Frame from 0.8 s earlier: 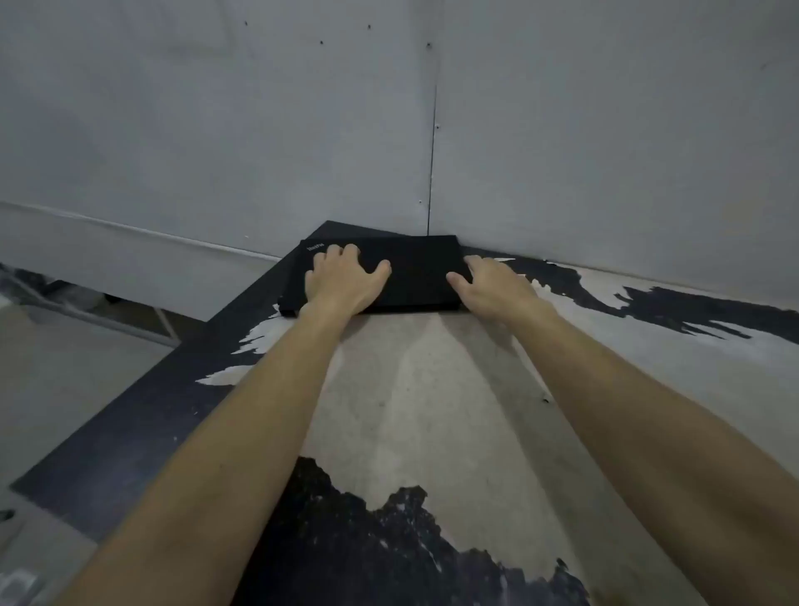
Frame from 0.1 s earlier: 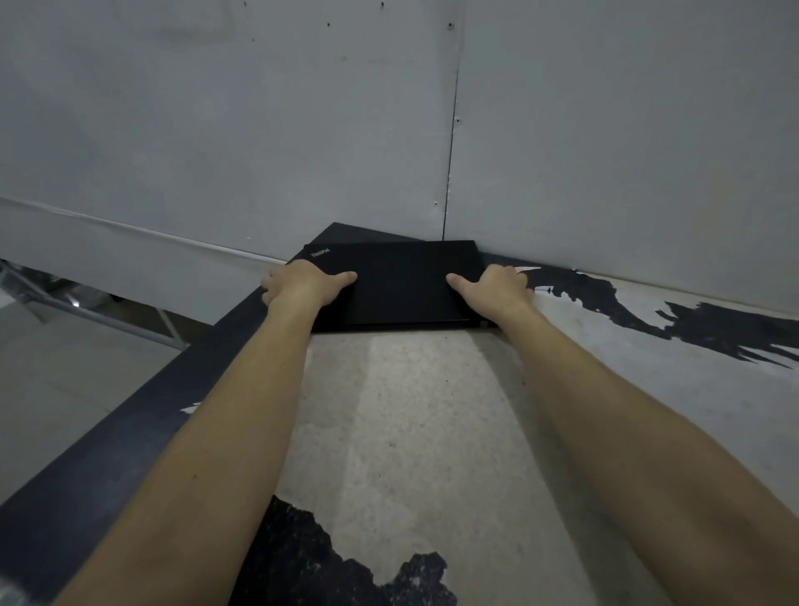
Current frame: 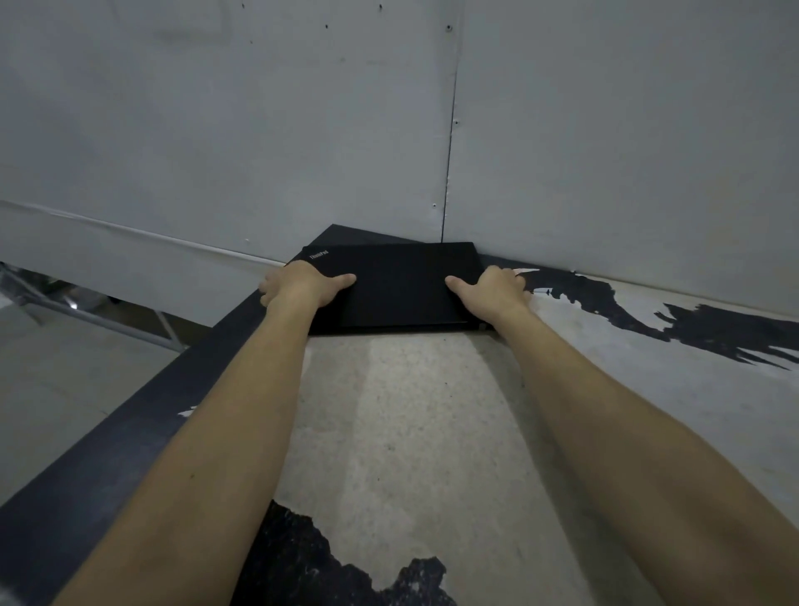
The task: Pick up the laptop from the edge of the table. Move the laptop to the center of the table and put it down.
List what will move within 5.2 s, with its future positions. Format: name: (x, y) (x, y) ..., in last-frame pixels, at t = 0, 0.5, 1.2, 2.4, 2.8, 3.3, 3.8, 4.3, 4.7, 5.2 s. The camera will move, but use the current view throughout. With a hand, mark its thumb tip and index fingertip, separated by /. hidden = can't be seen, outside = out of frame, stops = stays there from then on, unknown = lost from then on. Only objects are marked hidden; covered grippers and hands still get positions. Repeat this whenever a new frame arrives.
black ThinkPad laptop: (392, 286) (404, 284) (618, 360) (749, 359) (731, 356) (755, 421) (771, 416) (794, 392) (791, 368) (780, 407)
left hand: (355, 276)/(299, 286) (360, 269)/(289, 270) (535, 316)/(421, 291) (698, 352)/(607, 341) (635, 326)/(609, 317) (644, 358)/(665, 354) (595, 302)/(659, 337) (672, 358)/(653, 340) (633, 346)/(616, 324) (600, 348)/(601, 347)
right hand: (449, 276)/(482, 289) (481, 277)/(488, 286) (747, 357)/(727, 358) outside outside outside outside outside outside outside

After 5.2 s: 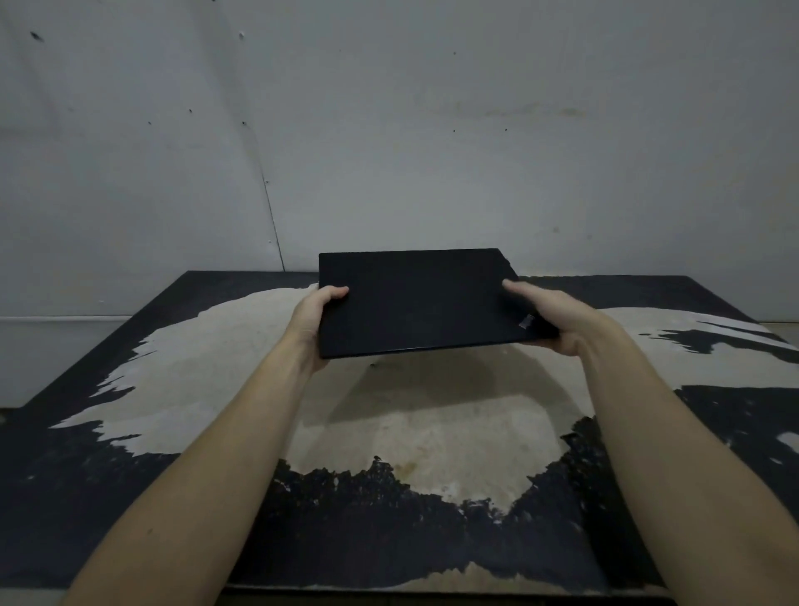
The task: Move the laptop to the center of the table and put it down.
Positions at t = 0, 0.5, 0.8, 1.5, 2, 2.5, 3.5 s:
black ThinkPad laptop: (427, 300) (432, 317) (433, 323) (458, 341) (461, 352) stops
left hand: (348, 294)/(353, 295) (366, 307)/(354, 301) (367, 312)/(346, 311) (393, 327)/(373, 326) (396, 337)/(376, 339) (404, 343)/(370, 330) (457, 388)/(410, 344)
right hand: (500, 283)/(497, 296) (498, 315)/(501, 321) (497, 319)/(502, 325) (522, 332)/(532, 335) (524, 346)/(535, 348) (521, 346)/(546, 337) (487, 365)/(505, 338)

